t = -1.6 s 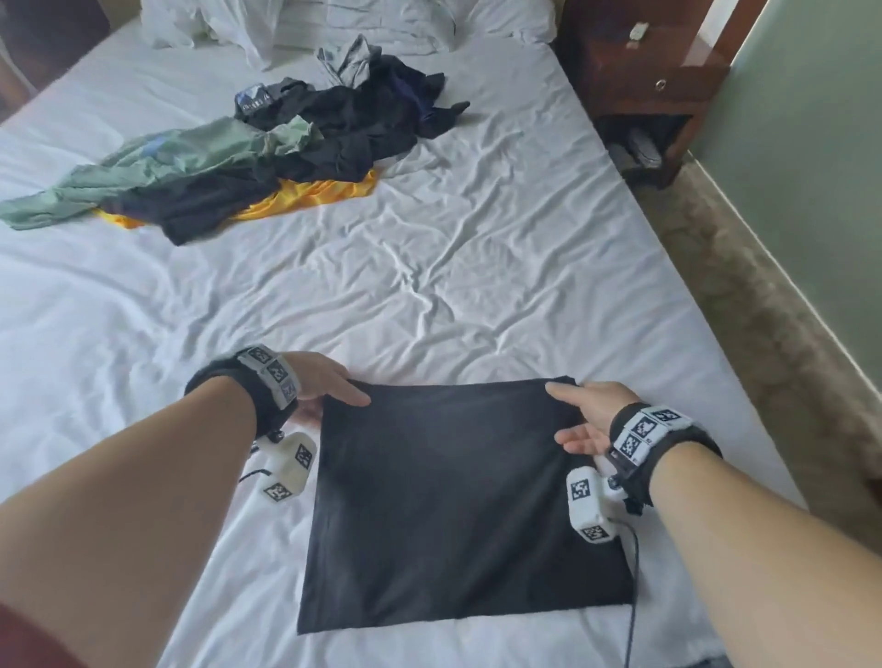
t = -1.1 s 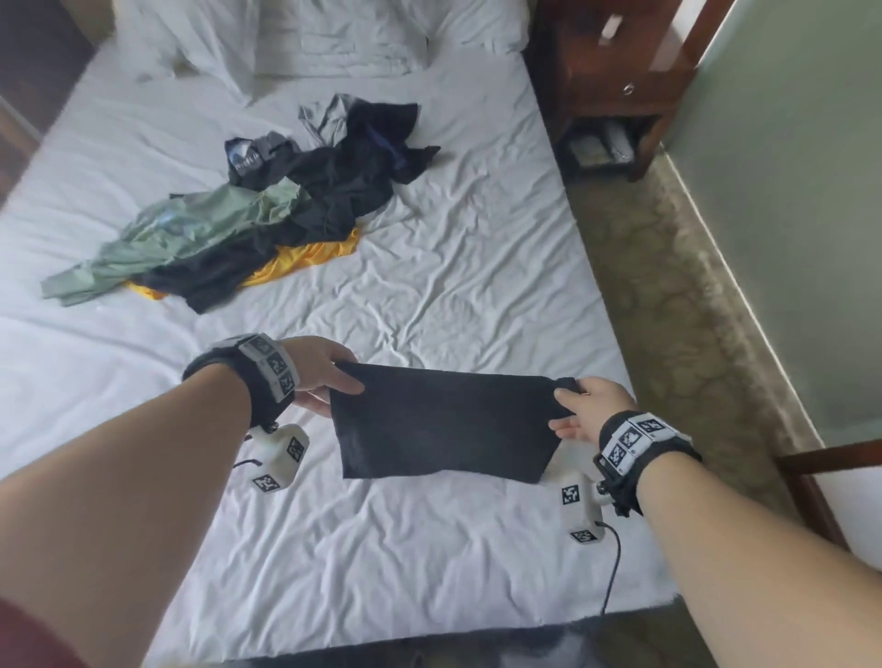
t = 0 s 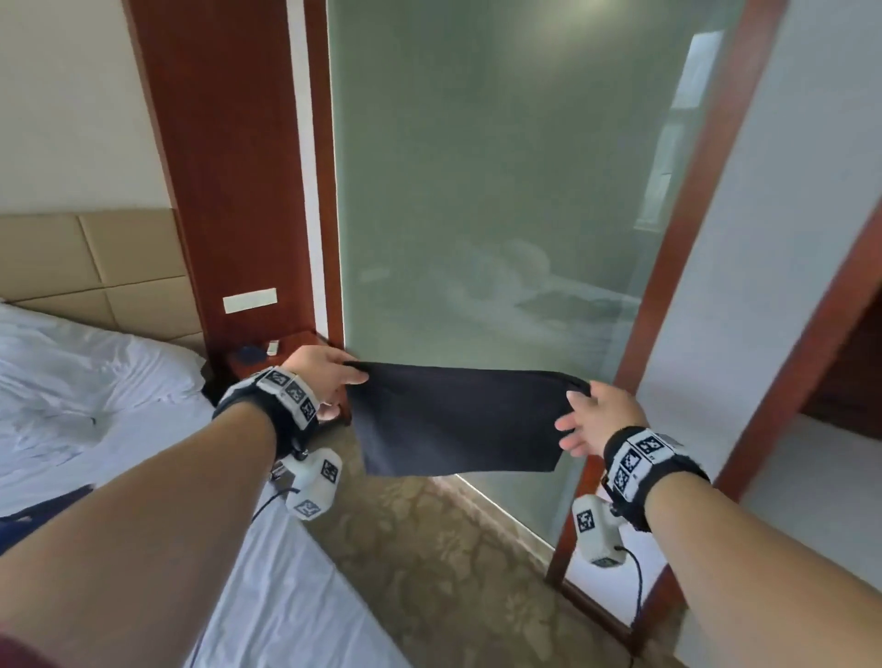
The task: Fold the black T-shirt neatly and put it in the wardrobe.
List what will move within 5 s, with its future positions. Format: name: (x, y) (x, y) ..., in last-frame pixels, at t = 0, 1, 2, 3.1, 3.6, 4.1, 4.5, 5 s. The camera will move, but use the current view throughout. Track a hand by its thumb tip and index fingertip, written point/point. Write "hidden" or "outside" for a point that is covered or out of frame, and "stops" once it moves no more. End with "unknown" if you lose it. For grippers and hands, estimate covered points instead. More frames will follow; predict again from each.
folded black T-shirt: (463, 420) (873, 526) outside outside outside outside outside outside
left hand: (361, 384)/(359, 377) (752, 447)/(776, 421) outside outside outside outside outside outside
right hand: (573, 395)/(568, 395) outside outside outside outside outside outside outside

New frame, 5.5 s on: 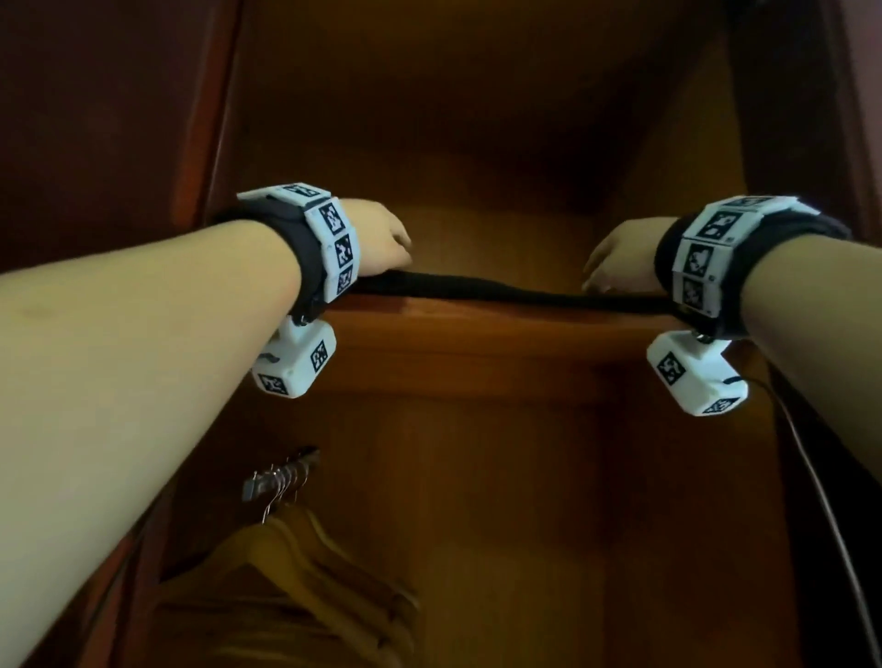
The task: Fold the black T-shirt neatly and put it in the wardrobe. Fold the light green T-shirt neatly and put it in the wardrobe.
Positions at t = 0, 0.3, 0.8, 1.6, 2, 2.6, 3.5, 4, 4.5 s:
folded black T-shirt: (482, 291) (484, 294) (505, 296) (540, 295) (540, 295) hidden hidden hidden hidden
left hand: (411, 251)/(400, 238) (392, 267)/(371, 268) (398, 260)/(364, 303) (435, 241)/(399, 193) (775, 329)/(715, 246) unknown
right hand: (592, 288)/(596, 274) (569, 285)/(591, 306) (622, 268)/(623, 299) (689, 290)/(702, 250) outside unknown

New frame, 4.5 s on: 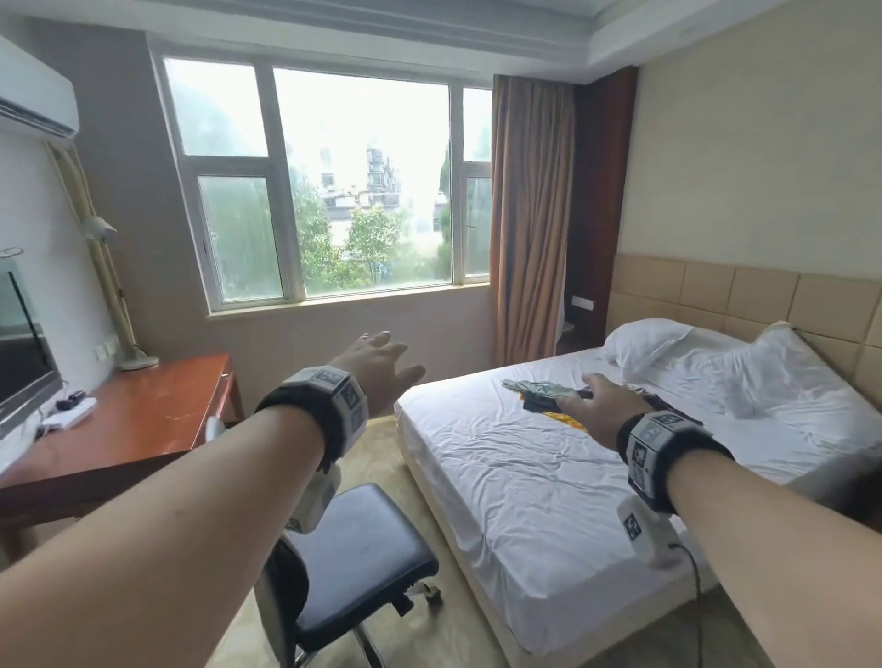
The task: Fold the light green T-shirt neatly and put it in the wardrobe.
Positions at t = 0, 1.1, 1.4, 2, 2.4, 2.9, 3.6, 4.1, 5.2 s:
light green T-shirt: (540, 388) (540, 388) (540, 388) (540, 388) (540, 388) (540, 388) (547, 385) (548, 385) (527, 363)
left hand: (424, 365)/(406, 338) (479, 309)/(476, 304) (487, 311)/(483, 309) (500, 324)/(500, 321) (486, 347)/(488, 347) (502, 383)/(507, 383) (524, 396)/(531, 390) (525, 396)/(522, 397) (517, 381)/(519, 380)
right hand: (560, 396)/(584, 383) (541, 332)/(559, 328) (541, 330)/(554, 330) (549, 335)/(557, 338) (528, 358)/(538, 360) (532, 397)/(541, 398) (526, 419)/(538, 420) (526, 420)/(539, 419) (527, 378)/(523, 386)

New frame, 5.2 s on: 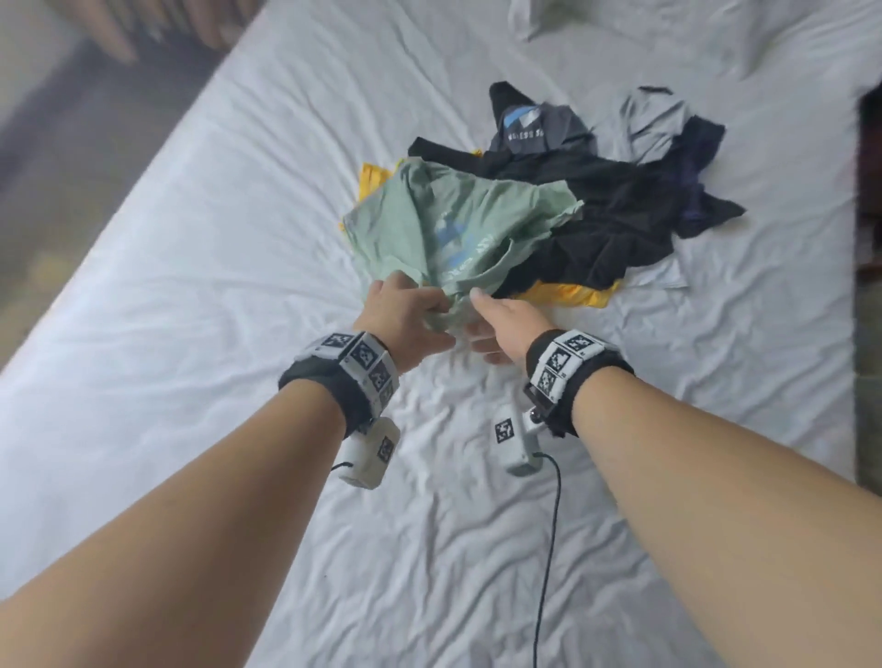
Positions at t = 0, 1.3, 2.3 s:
light green T-shirt: (448, 231) (715, 486) (647, 454)
left hand: (454, 343)/(446, 321) (624, 521)/(622, 531) (581, 546)/(581, 538)
right hand: (468, 291)/(463, 324) (810, 584)/(803, 595) (579, 489)/(561, 519)

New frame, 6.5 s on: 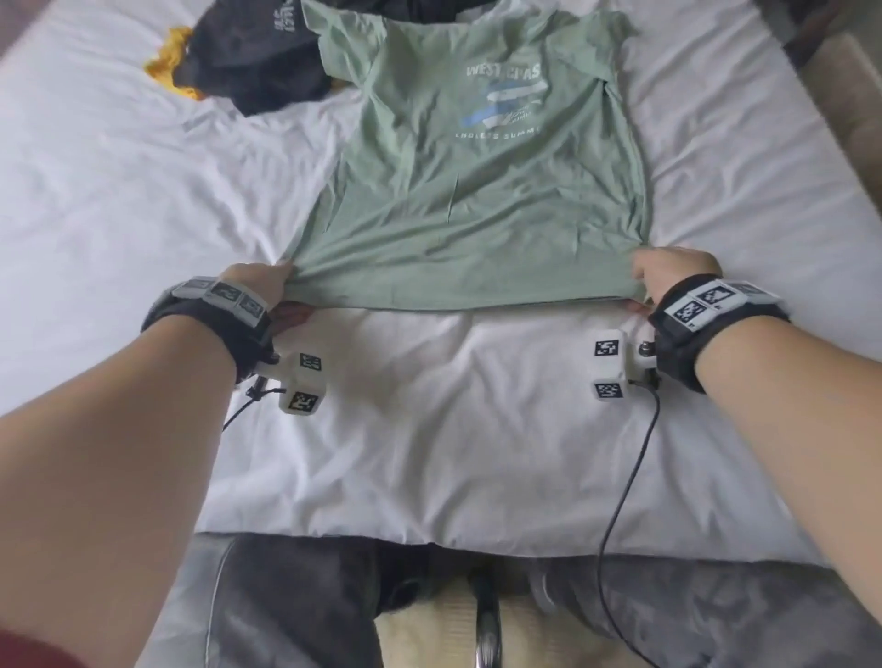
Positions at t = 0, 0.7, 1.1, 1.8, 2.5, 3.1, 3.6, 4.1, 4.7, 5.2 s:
light green T-shirt: (475, 172) (512, 334) (514, 396) (533, 378) (520, 296) (546, 268) (547, 250) (544, 250) (546, 250) (542, 239)
left hand: (286, 242)/(290, 276) (253, 391)/(262, 402) (242, 457)/(240, 485) (326, 298)/(330, 332) (532, 253)/(507, 211) (640, 141)/(639, 127) (668, 121)/(629, 94) (681, 152)/(631, 103) (674, 183)/(633, 104) (681, 168)/(636, 97)
right hand: (632, 272)/(637, 262) (819, 443)/(784, 432) (855, 501)/(827, 486) (836, 370)/(828, 368) (611, 161)/(639, 132) (712, 149)/(720, 171) (756, 93)/(764, 93) (702, 140)/(727, 147) (724, 127)/(749, 149) (761, 113)/(774, 110)

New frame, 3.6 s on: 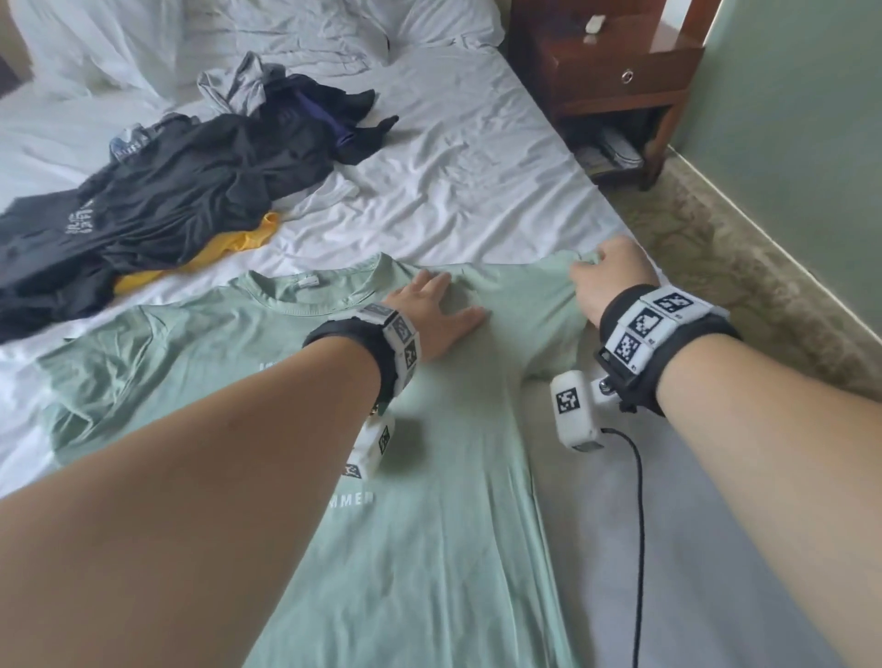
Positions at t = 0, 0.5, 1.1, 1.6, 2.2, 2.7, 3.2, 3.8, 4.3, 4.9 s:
light green T-shirt: (379, 475) (379, 470) (381, 471) (376, 456) (353, 470) (364, 485) (344, 505) (249, 493) stops
left hand: (486, 310)/(449, 275) (512, 340)/(457, 280) (514, 373)/(460, 281) (516, 357)/(464, 270) (432, 244)/(458, 305) (408, 320)/(413, 329) (195, 319)/(209, 332) (88, 371)/(73, 373) (37, 393)/(36, 395) (9, 408)/(21, 407)
right hand: (576, 267)/(583, 267) (540, 314)/(567, 319) (555, 302)/(591, 319) (590, 284)/(606, 275) (453, 257)/(459, 279) (478, 396)/(461, 349) (477, 380)/(464, 350) (138, 397)/(158, 358) (84, 407)/(146, 322) (39, 441)/(100, 337)

